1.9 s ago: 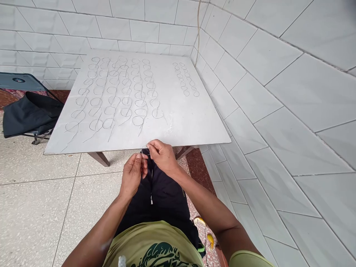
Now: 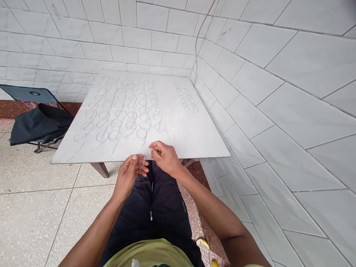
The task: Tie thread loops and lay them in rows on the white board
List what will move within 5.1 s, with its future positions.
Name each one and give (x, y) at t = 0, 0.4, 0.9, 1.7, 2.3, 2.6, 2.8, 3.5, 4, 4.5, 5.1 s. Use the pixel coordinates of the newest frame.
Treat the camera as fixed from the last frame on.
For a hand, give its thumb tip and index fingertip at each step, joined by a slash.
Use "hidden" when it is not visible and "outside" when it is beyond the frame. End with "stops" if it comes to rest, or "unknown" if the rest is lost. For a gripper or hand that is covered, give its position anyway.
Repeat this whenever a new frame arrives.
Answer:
thin gray thread loop: (145, 156) (154, 160) (164, 160) (169, 154) (198, 125) (201, 117) (201, 116) (201, 115) (201, 115) (202, 119) (202, 119)
left hand: (138, 156)/(145, 157) (152, 156)/(152, 157) (162, 159)/(159, 168) (166, 149)/(167, 154) (166, 175)/(165, 175) (152, 189)/(152, 190) (150, 190)/(151, 191) (149, 189)/(150, 190) (149, 189)/(150, 190) (148, 192)/(150, 193) (149, 192)/(150, 194)
right hand: (153, 150)/(150, 150) (161, 143)/(157, 144) (168, 142)/(165, 144) (169, 151)/(170, 158) (197, 125)/(199, 130) (201, 121)/(203, 122) (202, 120)/(204, 121) (205, 118)/(203, 118) (208, 116)/(206, 117) (166, 132)/(165, 129) (173, 135)/(172, 138)

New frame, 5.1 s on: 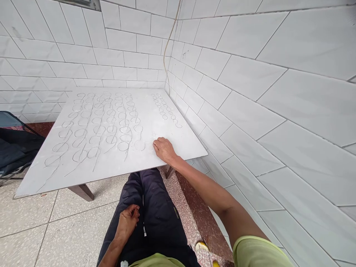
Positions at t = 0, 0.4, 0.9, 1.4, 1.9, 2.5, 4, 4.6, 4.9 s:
thin gray thread loop: (143, 145) (140, 158) (137, 170) (136, 174) (133, 177) (135, 179) (139, 189) (143, 192) (144, 191)
left hand: (138, 208)/(141, 210) (128, 185)/(123, 176) (126, 164)/(142, 171) (124, 168)/(146, 177) (126, 174)/(138, 182) (126, 175)/(129, 189) (133, 184)/(134, 201) (137, 186)/(137, 204) (138, 187)/(139, 206)
right hand: (155, 145)/(154, 148) (158, 158)/(156, 162) (151, 171)/(150, 176) (153, 175)/(147, 174) (155, 178)/(146, 176) (154, 185)/(146, 185) (152, 183)/(141, 190) (154, 182)/(152, 191) (156, 179)/(152, 187)

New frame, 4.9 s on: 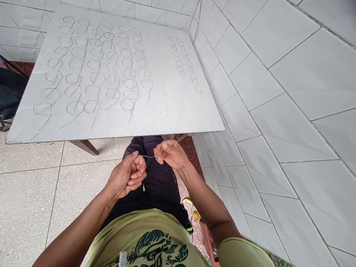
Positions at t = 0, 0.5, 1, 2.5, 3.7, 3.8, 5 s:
left hand: (140, 152)/(140, 170) (141, 152)/(143, 169) (137, 148)/(145, 167) (137, 153)/(139, 147) (140, 157)/(144, 148) (141, 158)/(143, 149) (139, 152)/(140, 155)
right hand: (162, 146)/(156, 154) (155, 149)/(147, 155) (155, 147)/(148, 151) (143, 162)/(147, 168) (140, 162)/(146, 165) (141, 161)/(147, 165) (146, 158)/(144, 160)

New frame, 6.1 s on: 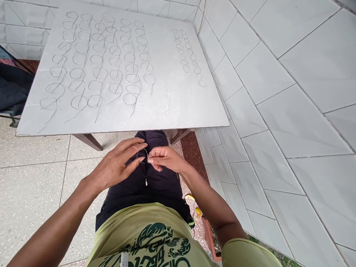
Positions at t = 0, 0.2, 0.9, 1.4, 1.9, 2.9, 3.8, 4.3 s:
thin gray thread loop: (144, 154) (143, 161) (142, 156) (143, 160) (145, 164) (149, 152) (147, 153) (146, 154)
left hand: (140, 160)/(150, 149) (141, 159)/(150, 156) (139, 151)/(146, 148) (141, 156)/(145, 154) (143, 162)/(147, 160) (143, 164)/(149, 155) (144, 162)/(149, 149) (143, 162)/(146, 150)
right hand: (149, 161)/(150, 161) (148, 156)/(148, 159) (151, 154)/(149, 159) (151, 155)/(149, 160) (152, 163)/(152, 164) (156, 143)/(157, 155) (158, 142)/(147, 141) (151, 143)/(148, 150)

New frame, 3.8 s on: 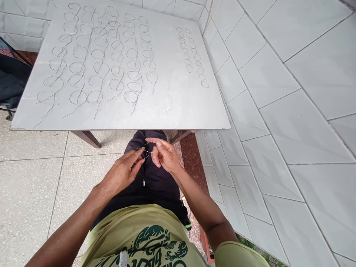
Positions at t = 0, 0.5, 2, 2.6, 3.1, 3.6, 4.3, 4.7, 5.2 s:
thin gray thread loop: (146, 153) (145, 153) (142, 153) (139, 150) (140, 149) (144, 144) (203, 91) (196, 78) (194, 77)
left hand: (143, 162)/(148, 149) (142, 162)/(145, 149) (136, 152)/(139, 149) (133, 149)/(134, 148) (137, 145)/(136, 144) (129, 136)/(136, 138) (134, 158)/(134, 160) stops
right hand: (158, 142)/(146, 140) (151, 142)/(147, 149) (155, 144)/(147, 149) (150, 145)/(142, 149) (154, 151)/(145, 153) (153, 152)/(154, 162) (206, 96)/(204, 108) (197, 81)/(197, 87) (197, 79)/(195, 86)

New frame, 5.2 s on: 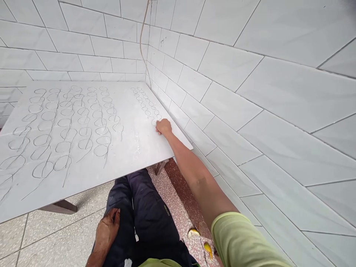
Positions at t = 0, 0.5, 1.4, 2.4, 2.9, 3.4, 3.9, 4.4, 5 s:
thin gray thread loop: (118, 128) (118, 128) (120, 137) (130, 156) (136, 167) (132, 197) (122, 189) (119, 196) (122, 198)
left hand: (118, 211)/(119, 213) (117, 214)/(120, 215) (117, 214)/(120, 216) (118, 215)/(120, 216) (121, 210)/(120, 206) (129, 197)/(133, 189) (116, 193)/(118, 190) (117, 193)/(121, 191) (122, 198)/(124, 201)
right hand: (157, 122)/(157, 127) (156, 131)/(155, 133) (124, 155)/(122, 145) (140, 175)/(131, 164) (147, 173)/(138, 170) (138, 178)/(136, 187) (129, 190)/(130, 195) (127, 197)/(128, 203) (127, 196)/(126, 202)

